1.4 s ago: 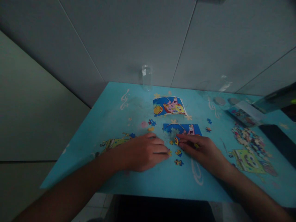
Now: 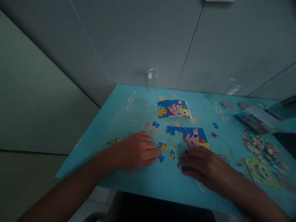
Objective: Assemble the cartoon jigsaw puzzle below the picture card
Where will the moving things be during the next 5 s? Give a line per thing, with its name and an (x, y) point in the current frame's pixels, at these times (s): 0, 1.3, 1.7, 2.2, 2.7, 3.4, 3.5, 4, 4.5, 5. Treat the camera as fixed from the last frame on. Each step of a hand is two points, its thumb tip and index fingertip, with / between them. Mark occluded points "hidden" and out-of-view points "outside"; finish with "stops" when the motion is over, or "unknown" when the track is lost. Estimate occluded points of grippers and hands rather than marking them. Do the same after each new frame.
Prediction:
blue and yellow puzzle piece: (180, 166) (181, 156) stops
blue puzzle piece: (161, 158) (149, 148) (150, 142) (149, 142) (149, 142) (149, 142) (149, 142) (149, 142) hidden hidden
left hand: (156, 158)/(158, 155) (146, 164)/(149, 150) (149, 161)/(151, 144) (131, 140)/(139, 134) (133, 140)/(135, 139) (147, 135)/(152, 132) (151, 128)/(156, 125) (153, 128)/(155, 126) (158, 138)/(159, 137) (158, 140)/(159, 141)
right hand: (185, 172)/(181, 170) (163, 134)/(160, 136) (171, 134)/(167, 134) (184, 147)/(179, 145) (183, 151)/(176, 149) (188, 146)/(182, 144) (189, 145)/(183, 143) (192, 144)/(186, 141) (192, 144)/(185, 141) (187, 150)/(181, 148)

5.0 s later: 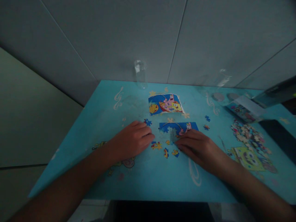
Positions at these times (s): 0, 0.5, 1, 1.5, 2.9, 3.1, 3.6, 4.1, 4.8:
left hand: (151, 139)/(152, 139) (151, 141)/(151, 140) (152, 141)/(151, 141) (151, 142)/(150, 141) (161, 160)/(169, 157) (161, 159)/(168, 156) (155, 148)/(162, 146) (147, 133)/(152, 129) (155, 147)/(159, 138)
right hand: (181, 147)/(175, 146) (175, 154)/(171, 151) (169, 158)/(167, 153) (172, 159)/(171, 154) (179, 155)/(177, 153) stops

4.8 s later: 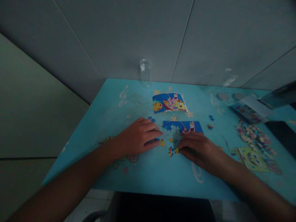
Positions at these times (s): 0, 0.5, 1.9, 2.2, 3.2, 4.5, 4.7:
yellow puzzle piece: (162, 142) (162, 143) hidden hidden hidden hidden (164, 157)
blue and yellow puzzle piece: (177, 150) (177, 149) (174, 139) (177, 139) stops
left hand: (159, 143)/(162, 135) (162, 145)/(162, 141) (155, 139)/(154, 138) (153, 131)/(152, 130) (156, 137)/(157, 137) (165, 157)/(167, 155) (166, 157)/(168, 154)
right hand: (182, 151)/(178, 151) (180, 149)/(177, 150) (181, 140)/(177, 140) (184, 140)/(180, 139) (186, 138)/(181, 136) (184, 138)/(181, 137) (183, 138)/(180, 136)

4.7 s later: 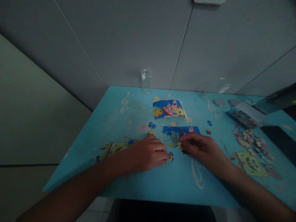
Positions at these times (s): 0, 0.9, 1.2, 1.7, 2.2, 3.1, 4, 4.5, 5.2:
yellow puzzle piece: (164, 163) (163, 162) (163, 162) (163, 162) (163, 162) (167, 162) (177, 147) (174, 169) (174, 168)
blue and yellow puzzle piece: (179, 144) (176, 150) (173, 147) (171, 149) (163, 139) (160, 140) (162, 159) stops
left hand: (166, 162)/(169, 160) (173, 158)/(176, 148) (169, 148)/(174, 145) (170, 149)/(171, 147) (161, 140)/(164, 138) (159, 138)/(160, 138) (162, 158)/(162, 159) (160, 165)/(162, 159) (168, 187)/(169, 179)
right hand: (183, 143)/(180, 142) (175, 150)/(172, 147) (176, 150)/(174, 146) (173, 150)/(172, 145) (169, 161)/(164, 156) (170, 162)/(169, 163) (183, 147)/(178, 145) (180, 170)/(175, 172) (177, 162)/(171, 159)

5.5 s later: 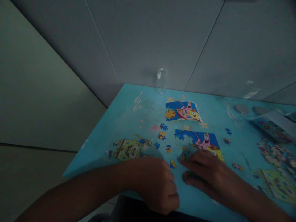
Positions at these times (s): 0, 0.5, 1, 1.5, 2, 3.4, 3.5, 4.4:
blue and pink puzzle piece: (142, 141) (142, 141) (142, 141) (142, 141) hidden (145, 141) (145, 140) (156, 128)
left hand: (173, 202)/(163, 197) outside/(162, 209) outside/(162, 207) (171, 215)/(161, 199) (171, 176)/(157, 172) (145, 144)/(144, 141) (143, 140)/(143, 138) (155, 128)/(159, 128)
right hand: (188, 177)/(178, 163) (189, 171)/(181, 166) (190, 166)/(182, 164) (190, 166)/(181, 162) (191, 168)/(182, 164) (189, 185)/(182, 179) (189, 186)/(182, 182) (194, 170)/(184, 165)

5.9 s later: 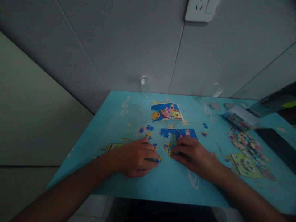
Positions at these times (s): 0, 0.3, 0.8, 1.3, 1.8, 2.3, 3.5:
yellow puzzle piece: (170, 155) (171, 156) (172, 156) (172, 156) (168, 157) (164, 158) (164, 155)
blue and yellow puzzle piece: (159, 160) (159, 154) stops
left hand: (151, 171)/(157, 167) (152, 164)/(158, 162) (151, 163)/(158, 159) (152, 163)/(158, 160) (153, 163)/(156, 162) (152, 163)/(157, 161) (154, 164)/(159, 161)
right hand: (175, 156)/(171, 153) (175, 157)/(170, 155) (173, 147)/(169, 142) (173, 150)/(170, 147) (165, 160)/(165, 157) (168, 163)/(163, 158) (167, 161)/(167, 157)

